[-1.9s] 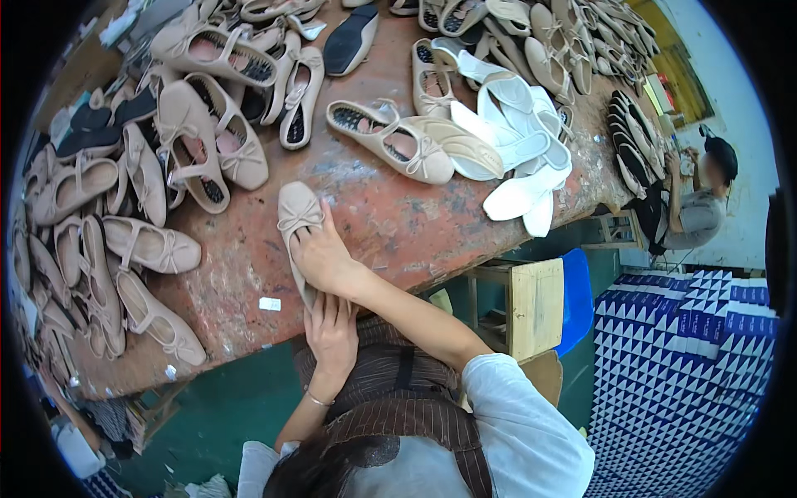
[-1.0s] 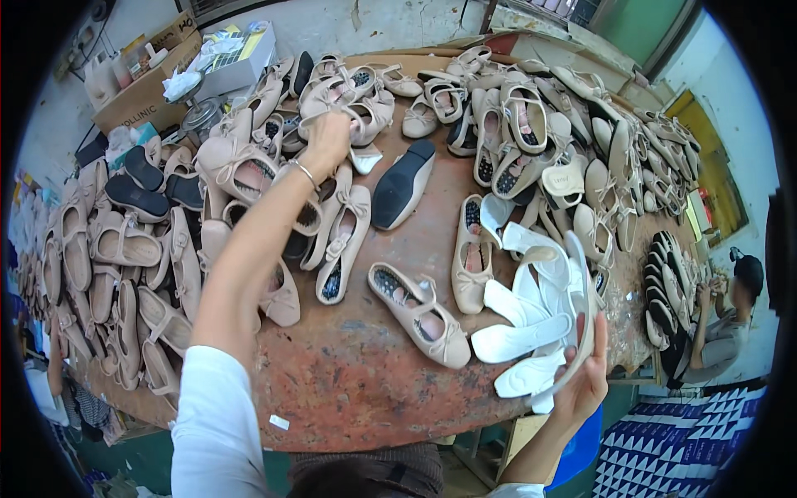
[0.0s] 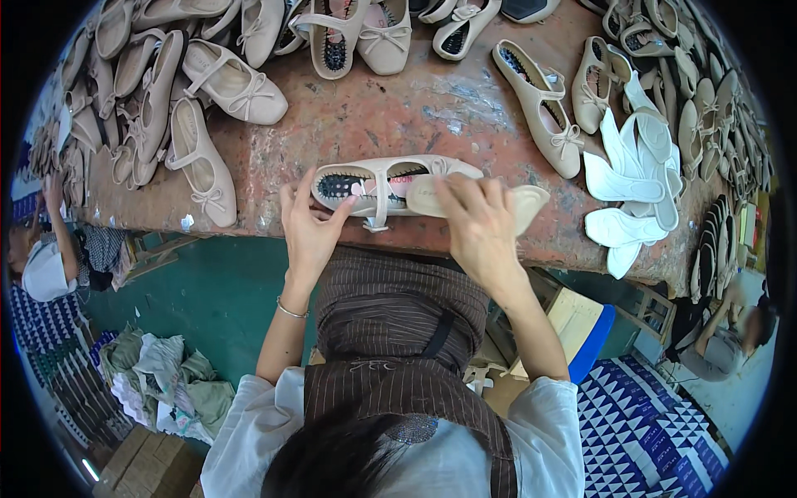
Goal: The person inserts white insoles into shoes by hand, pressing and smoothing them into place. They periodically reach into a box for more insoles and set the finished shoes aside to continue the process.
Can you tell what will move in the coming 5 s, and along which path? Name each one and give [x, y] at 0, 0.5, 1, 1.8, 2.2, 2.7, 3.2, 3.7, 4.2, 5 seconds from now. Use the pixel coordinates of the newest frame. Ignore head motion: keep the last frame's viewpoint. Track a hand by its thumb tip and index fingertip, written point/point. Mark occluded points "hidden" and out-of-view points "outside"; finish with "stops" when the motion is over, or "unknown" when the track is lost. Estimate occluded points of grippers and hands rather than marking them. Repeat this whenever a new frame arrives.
beige bow flat shoe: [392, 186] [387, 189] [385, 185] [399, 181] [409, 171] [419, 158] [424, 158] [415, 158] [387, 143] outside
white and beige insole: [477, 202] [439, 195] [409, 194] [411, 182] [411, 189] [413, 168] [418, 158] hidden hidden hidden
left hand: [349, 200]/[312, 168] [361, 217]/[320, 169] [359, 208]/[329, 172] [334, 180]/[333, 186] [413, 255]/[401, 242] [423, 253]/[426, 219] [420, 255]/[425, 226] [419, 254]/[420, 227] [380, 226]/[377, 194] outside
right hand: [455, 215]/[441, 182] [425, 217]/[404, 195] [374, 204]/[364, 200] [407, 211]/[403, 199] [421, 177]/[432, 142] [422, 182]/[421, 145] [424, 173]/[430, 152] [408, 161]/[414, 145] [412, 178]/[395, 151] [644, 119]/[648, 102]

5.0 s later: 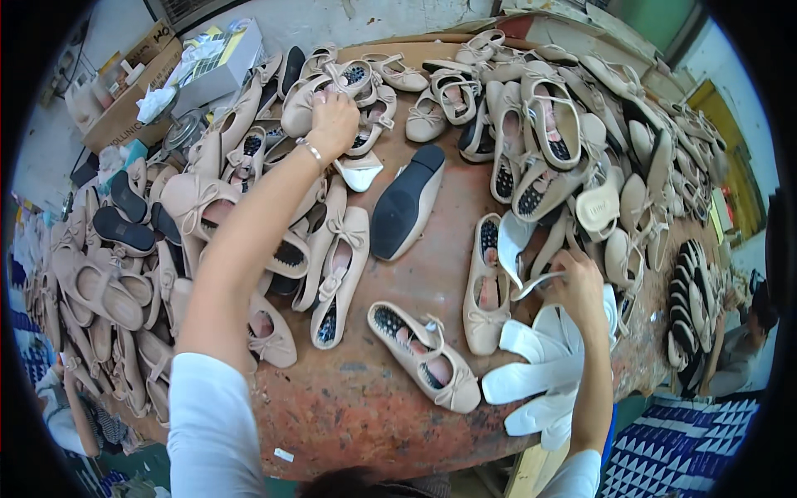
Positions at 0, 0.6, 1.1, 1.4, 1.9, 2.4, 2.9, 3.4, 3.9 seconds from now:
beige bow flat shoe: [321, 102] [347, 444] [329, 445] [327, 444] [317, 445] [330, 445] [326, 440] [330, 439] [343, 428]
white and beige insole: [543, 279] [548, 424] [394, 455] [360, 438] [342, 439] [350, 442] [338, 430] [344, 458] hidden
left hand: [346, 122]/[347, 110] [300, 407]/[317, 402] [292, 453]/[271, 437] [310, 452]/[279, 422] [302, 441]/[285, 423] [288, 426]/[288, 421] [298, 444]/[297, 446] [376, 478]/[371, 458] [371, 473]/[371, 453]
right hand: [562, 285]/[563, 265] [603, 402]/[559, 361] [387, 465]/[373, 456] [346, 445]/[335, 439] [321, 444]/[311, 440] [331, 455]/[310, 444] [360, 435]/[344, 421] [356, 463]/[339, 446] [351, 423]/[347, 400]

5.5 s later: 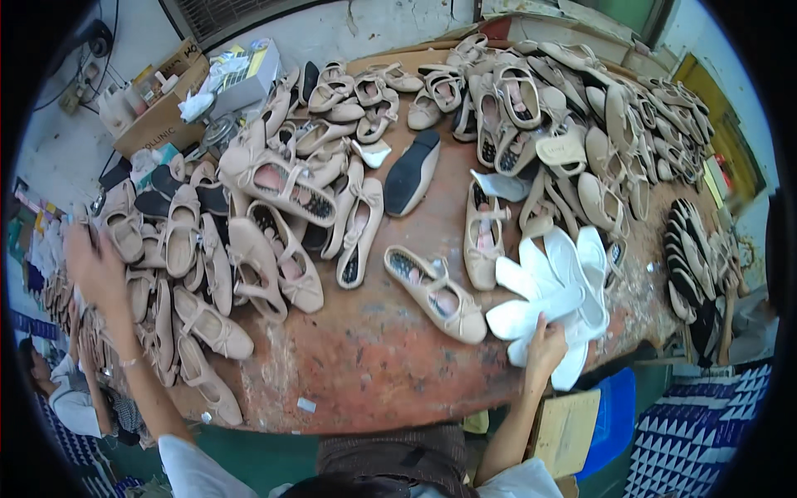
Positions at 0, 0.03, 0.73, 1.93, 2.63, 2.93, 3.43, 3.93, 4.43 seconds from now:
beige bow flat shoe: hidden hidden hidden [345, 107] [338, 206] [328, 194] [365, 348] [365, 413] [364, 411]
white and beige insole: [536, 312] [535, 316] [456, 193] [473, 231] [509, 327] [486, 394] [480, 432] [404, 415] [370, 416]
left hand: [95, 233]/[80, 220] [135, 205]/[122, 185] [383, 114]/[392, 103] [342, 119]/[351, 100] [331, 220]/[343, 202] [324, 207]/[324, 195] [314, 386]/[311, 379] [329, 421]/[305, 400] [334, 421]/[313, 400]
right hand: [541, 316]/[550, 324] [539, 317]/[548, 326] [458, 192]/[463, 182] [466, 222]/[447, 210] [522, 323]/[513, 300] [520, 382]/[477, 374] [499, 423]/[480, 410] [396, 429]/[384, 421] [360, 425]/[349, 417]

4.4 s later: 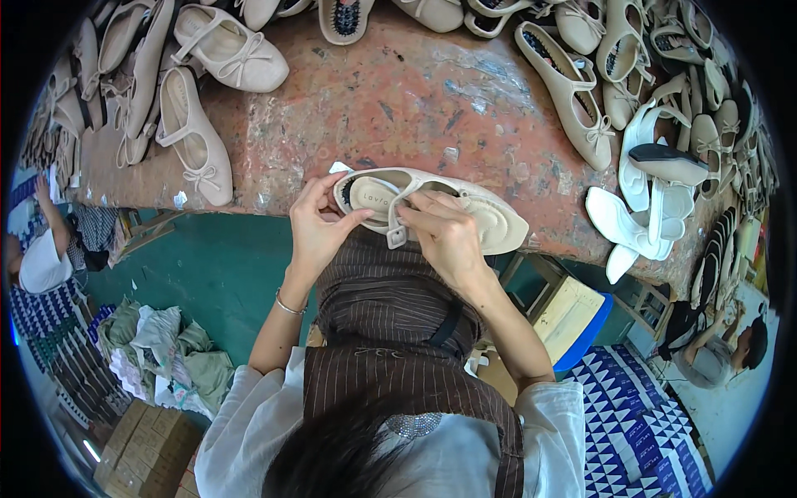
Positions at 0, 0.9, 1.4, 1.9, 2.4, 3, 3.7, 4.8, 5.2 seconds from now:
beige bow flat shoe: [417, 203] [416, 207] [426, 165] [424, 142] [431, 143] [428, 135] [413, 120] [279, 128] [279, 128]
white and beige insole: [438, 212] [428, 215] [432, 164] [426, 169] [422, 144] hidden hidden hidden [264, 146]
beige bow flat shoe: outside outside outside outside outside outside outside outside [444, 169]
left hand: [370, 210]/[346, 174] [358, 180]/[353, 181] [364, 192]/[359, 199] [455, 229]/[452, 185] [448, 252]/[451, 208] [440, 236]/[436, 197] [426, 235]/[427, 196] outside [381, 206]/[398, 198]
right hand: [412, 222]/[403, 207] [401, 227]/[385, 205] [449, 185]/[450, 159] [434, 190]/[437, 158] [436, 148]/[428, 109] [422, 145]/[422, 122] [405, 124]/[410, 118] [608, 220]/[618, 239] [605, 230]/[624, 225]

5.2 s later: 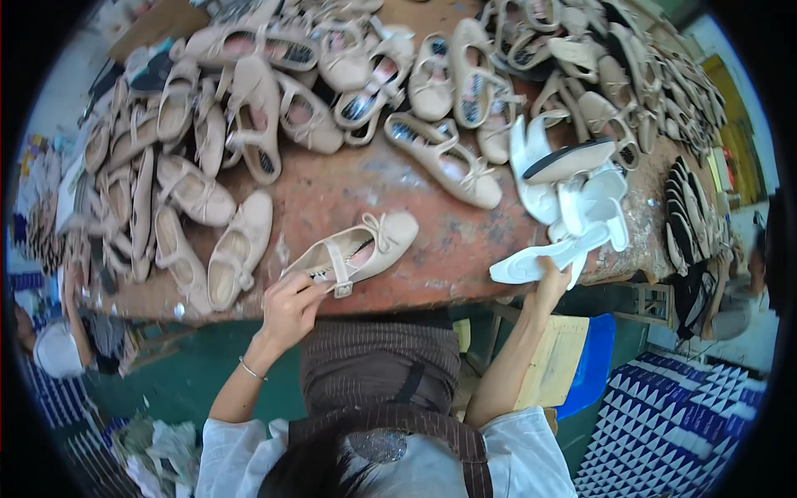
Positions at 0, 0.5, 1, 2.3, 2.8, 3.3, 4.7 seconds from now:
beige bow flat shoe: [240, 249] [240, 249] [240, 249] [240, 249] [240, 249] [240, 249] [262, 235]
beige bow flat shoe: [351, 254] [331, 276] [333, 274] [341, 240] [321, 229] [333, 227] [307, 241]
white and beige insole: [548, 255] [402, 273] [340, 268] [329, 242] [303, 253] [319, 239] [305, 253]
left hand: [318, 293]/[328, 284] [297, 286]/[274, 265] [312, 295]/[282, 268] [321, 297]/[316, 303] [360, 307]/[352, 278] [355, 310]/[352, 285] [283, 249]/[278, 239]
right hand: [539, 256]/[561, 242] [419, 287]/[411, 263] [341, 288]/[330, 282] [355, 227]/[361, 190] [328, 256]/[321, 237] [335, 250]/[328, 223] [573, 203]/[574, 198]

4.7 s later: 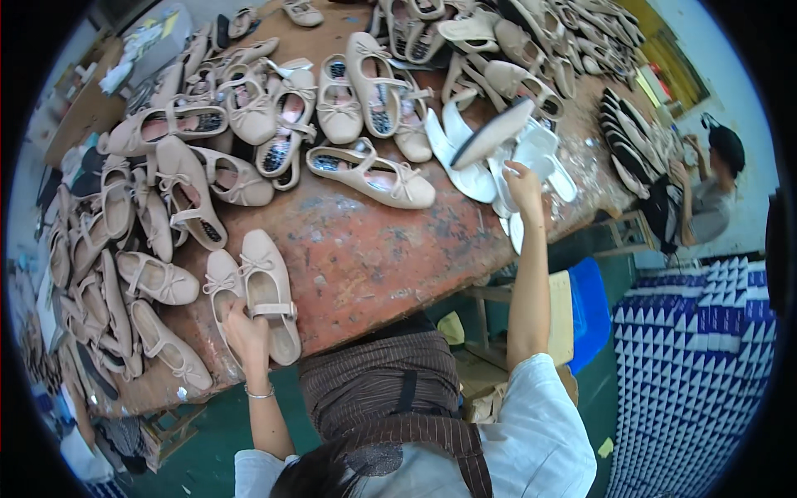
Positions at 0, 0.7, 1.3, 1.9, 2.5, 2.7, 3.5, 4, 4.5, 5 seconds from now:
beige bow flat shoe: [374, 85] [374, 85] [323, 299] [312, 323] [314, 321] [314, 320] [316, 320] [319, 318] [318, 288] [325, 279]
white and beige insole: [526, 174] [565, 163] [451, 260] [359, 295] [366, 304] [330, 315] [323, 320] [327, 316] [321, 304] [323, 286]
left hand: [253, 312]/[245, 303] [295, 134]/[282, 116] [277, 284]/[281, 273] [292, 344]/[257, 326] [299, 347]/[257, 324] [298, 346]/[258, 323] [281, 331]/[270, 327] [265, 327]/[266, 326] [352, 356]/[339, 344] [364, 344]/[352, 319]
right hand: [505, 171]/[505, 165] [581, 166]/[567, 147] [461, 256]/[438, 247] [370, 314]/[348, 307] [372, 323]/[355, 313] [338, 334]/[323, 327] [320, 338]/[302, 332] [328, 339]/[308, 329] [328, 312]/[318, 292] [330, 295]/[317, 270]

